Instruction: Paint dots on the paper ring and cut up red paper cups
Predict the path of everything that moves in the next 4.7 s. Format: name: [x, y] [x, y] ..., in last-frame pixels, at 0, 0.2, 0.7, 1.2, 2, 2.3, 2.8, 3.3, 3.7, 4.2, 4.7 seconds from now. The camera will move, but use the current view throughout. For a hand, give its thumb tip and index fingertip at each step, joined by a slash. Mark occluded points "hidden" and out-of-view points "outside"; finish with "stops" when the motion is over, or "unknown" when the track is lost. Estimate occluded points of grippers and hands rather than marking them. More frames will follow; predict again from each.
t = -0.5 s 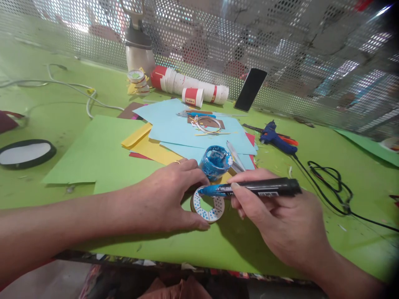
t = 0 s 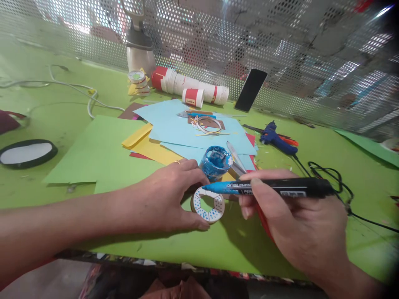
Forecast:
black marker with blue paint-covered tip: [267, 188] [263, 189] [255, 188] [254, 188] [253, 194] [253, 196] [259, 196] [259, 193] [256, 193] stops
right hand: [245, 184]/[239, 185] [242, 186]/[239, 188] [239, 186]/[234, 188] [238, 186]/[234, 187] [234, 190]/[232, 193] [232, 190]/[233, 193] [237, 193]/[239, 194] [237, 190]/[239, 193] [235, 189]/[235, 193] [234, 187]/[235, 191] [234, 189]/[235, 196]

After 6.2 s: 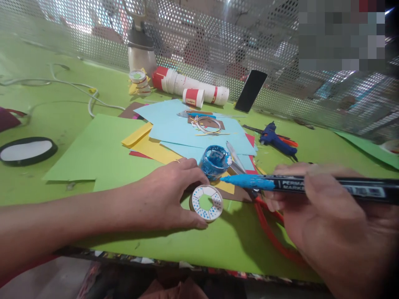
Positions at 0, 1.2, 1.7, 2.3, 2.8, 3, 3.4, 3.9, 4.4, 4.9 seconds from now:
black marker with blue paint-covered tip: [309, 185] [258, 142] [236, 146] [286, 136] [259, 163] [257, 168] [252, 173] [253, 179] [250, 182] [249, 181]
left hand: [204, 220]/[207, 191] [204, 219]/[207, 193] [201, 216]/[210, 194] [204, 216]/[207, 192] [209, 219]/[209, 193] [206, 221]/[211, 189] [207, 222]/[214, 191] stops
right hand: [297, 174]/[284, 183] [250, 135]/[253, 156] [227, 151]/[225, 160] [289, 119]/[279, 136] [260, 143]/[259, 167] [256, 151]/[251, 171] [249, 167]/[242, 171] [244, 178]/[235, 176] [236, 180]/[231, 182] [235, 181]/[230, 184]

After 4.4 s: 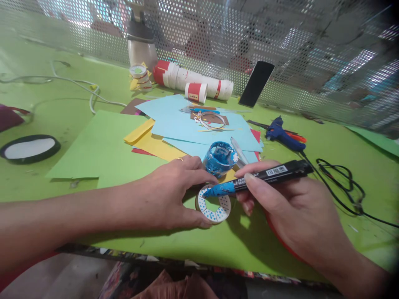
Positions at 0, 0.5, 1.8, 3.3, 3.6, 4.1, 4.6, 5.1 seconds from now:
black marker with blue paint-covered tip: [257, 180] [256, 179] [265, 180] [263, 187] [283, 179] [269, 183] [264, 183] [263, 184]
right hand: [242, 178]/[237, 180] [240, 179]/[235, 183] [245, 176]/[243, 182] [235, 187]/[237, 191] [256, 175]/[251, 181] [241, 180]/[239, 183] [243, 184]/[240, 186] [238, 183]/[240, 186]

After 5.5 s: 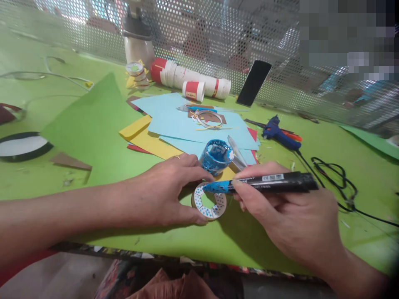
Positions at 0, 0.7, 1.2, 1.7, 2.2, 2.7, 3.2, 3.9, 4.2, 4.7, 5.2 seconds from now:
black marker with blue paint-covered tip: [260, 184] [284, 178] [274, 179] [264, 185] [262, 185] [260, 184] [260, 187] [267, 183] [262, 185] [258, 183] [257, 180]
right hand: [234, 181]/[236, 185] [253, 173]/[253, 180] [245, 176]/[241, 180] [242, 181]/[236, 184] [238, 183]/[234, 186] [237, 181]/[234, 187] [233, 184]/[235, 189] [243, 178]/[239, 184] [239, 182]/[233, 184] [229, 182]/[234, 187] [236, 178]/[236, 184]

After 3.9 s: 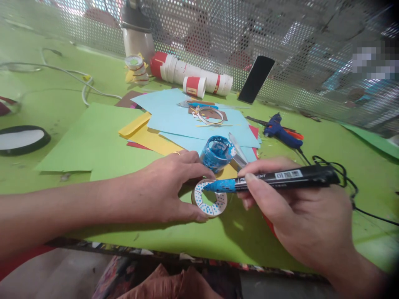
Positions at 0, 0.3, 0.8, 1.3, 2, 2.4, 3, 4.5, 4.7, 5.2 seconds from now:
black marker with blue paint-covered tip: [270, 180] [264, 182] [261, 180] [259, 177] [265, 177] [263, 178] [256, 172] [328, 158] [314, 153] [301, 153]
left hand: [207, 214]/[217, 182] [203, 215]/[216, 183] [206, 213]/[217, 183] [206, 213]/[217, 182] [207, 213]/[218, 183] [207, 214]/[217, 182] [207, 213]/[218, 182] [207, 214]/[214, 182] [206, 215]/[204, 180] [206, 213]/[213, 181]
right hand: [245, 175]/[241, 181] [240, 179]/[235, 181] [231, 179]/[235, 184] [238, 175]/[238, 181] [242, 173]/[240, 180] [240, 176]/[238, 180] [232, 173]/[238, 182] [298, 145]/[292, 146] [304, 140]/[291, 147] [300, 138]/[287, 151]

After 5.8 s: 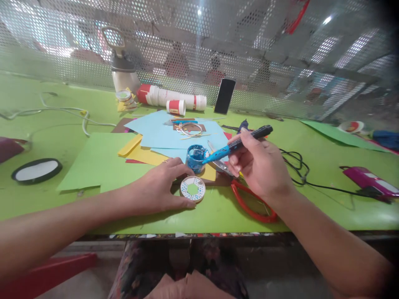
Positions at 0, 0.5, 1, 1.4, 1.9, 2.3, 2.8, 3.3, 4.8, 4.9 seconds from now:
black marker with blue paint-covered tip: [237, 145] [237, 144] [239, 138] [244, 130] [207, 139] [207, 145] [205, 144] [239, 129] [214, 167] [214, 167]
right hand: [239, 129]/[231, 146] [241, 134]/[232, 140] [241, 131]/[231, 142] [241, 119]/[237, 138] [198, 142]/[200, 147] [199, 146]/[200, 150] [197, 145]/[199, 150] [233, 124]/[228, 134] [202, 171]/[200, 171] [201, 170]/[200, 170]

